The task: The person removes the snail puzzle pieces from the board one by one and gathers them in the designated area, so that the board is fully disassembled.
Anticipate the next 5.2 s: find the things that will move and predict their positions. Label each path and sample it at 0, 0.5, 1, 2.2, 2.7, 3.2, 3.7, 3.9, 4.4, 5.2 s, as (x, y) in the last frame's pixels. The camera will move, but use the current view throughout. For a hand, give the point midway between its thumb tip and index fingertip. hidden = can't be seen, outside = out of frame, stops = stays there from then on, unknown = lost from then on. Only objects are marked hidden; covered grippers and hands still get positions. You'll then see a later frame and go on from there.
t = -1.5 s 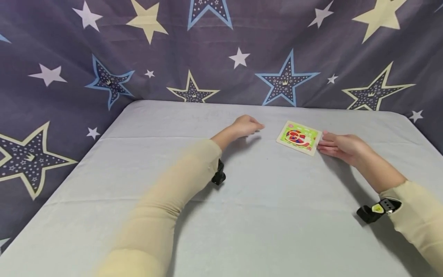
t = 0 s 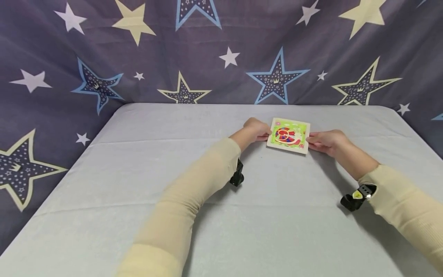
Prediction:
wooden snail puzzle board: (289, 135) (282, 142) (273, 147) (248, 169) (246, 166) (247, 167) stops
green corner puzzle piece with pink flower: (278, 125) (271, 131) (260, 137) (234, 158) (233, 156) (235, 157) stops
green edge puzzle piece with cloud: (290, 127) (283, 133) (273, 137) (247, 158) stops
green corner puzzle piece with white tab: (302, 129) (295, 134) (285, 138) (259, 157) stops
red and green snail shell puzzle piece: (277, 134) (270, 141) (260, 146) (235, 169) (234, 166) (236, 167) stops
left hand: (264, 131) (259, 139) (250, 146) (222, 169) stops
right hand: (302, 137) (296, 140) (287, 146) (261, 165) (260, 163) (261, 163) (262, 165) (262, 164) (263, 166) (260, 161)

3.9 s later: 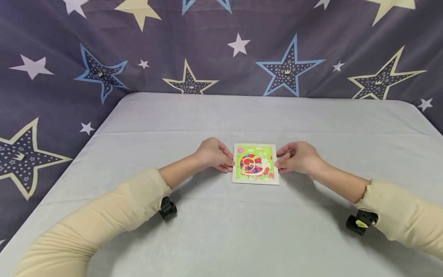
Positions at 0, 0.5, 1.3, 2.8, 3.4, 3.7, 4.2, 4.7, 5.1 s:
left hand: (229, 163) (230, 164) (229, 163) (239, 150) (241, 150) (237, 152) (236, 150) (237, 150) (241, 149)

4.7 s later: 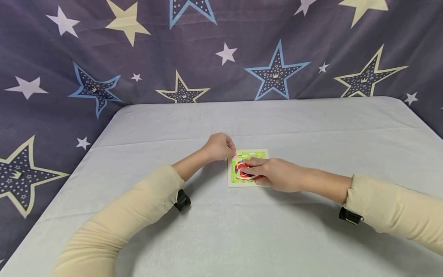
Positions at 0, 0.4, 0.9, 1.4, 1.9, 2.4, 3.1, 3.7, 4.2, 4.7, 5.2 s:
green corner puzzle piece with pink flower: (237, 157) (238, 156) (234, 148) (201, 140) (183, 141) (187, 148) (180, 149) stops
left hand: (230, 154) (234, 153) (229, 144) (196, 135) (181, 138) (182, 144) (176, 145) (172, 145) (174, 145) (187, 141) (232, 152)

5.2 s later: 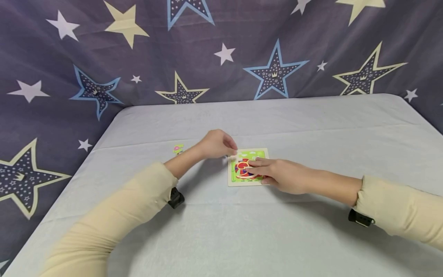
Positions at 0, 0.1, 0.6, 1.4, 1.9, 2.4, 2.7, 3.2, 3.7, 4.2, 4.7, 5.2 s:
green edge puzzle piece with cloud: (248, 155) (248, 155) (248, 155) (249, 152) (229, 144) (204, 144) (201, 145) stops
left hand: (232, 152) (236, 154) (239, 153) (242, 150) (220, 142) (197, 140) (193, 143) (191, 143) (188, 144) (189, 144) (218, 141) (250, 155)

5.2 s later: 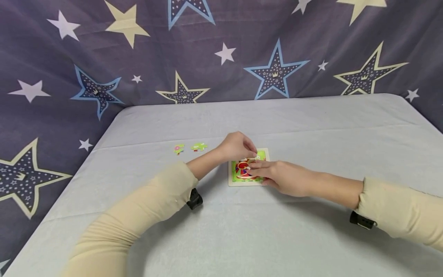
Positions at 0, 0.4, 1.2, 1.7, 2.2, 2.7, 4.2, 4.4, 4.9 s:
green corner puzzle piece with white tab: (262, 155) (262, 155) (264, 155) (258, 148) (232, 140) (220, 143) hidden hidden hidden
left hand: (251, 155) (252, 154) (258, 150) (252, 143) (224, 136) (212, 140) (230, 153) (233, 163) (233, 165)

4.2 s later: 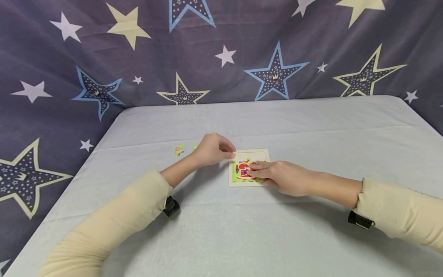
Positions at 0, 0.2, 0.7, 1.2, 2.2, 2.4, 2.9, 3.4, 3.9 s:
red and green snail shell puzzle piece: (238, 168) (238, 168) (239, 167) (239, 167) (240, 166) (239, 165) (228, 160) (196, 163) (178, 162)
left hand: (230, 154) (233, 163) (233, 166) (232, 166) (231, 160) (231, 158) (220, 152) (189, 155) (172, 156)
right hand: (252, 179) (252, 179) (251, 180) (245, 187) (246, 185) stops

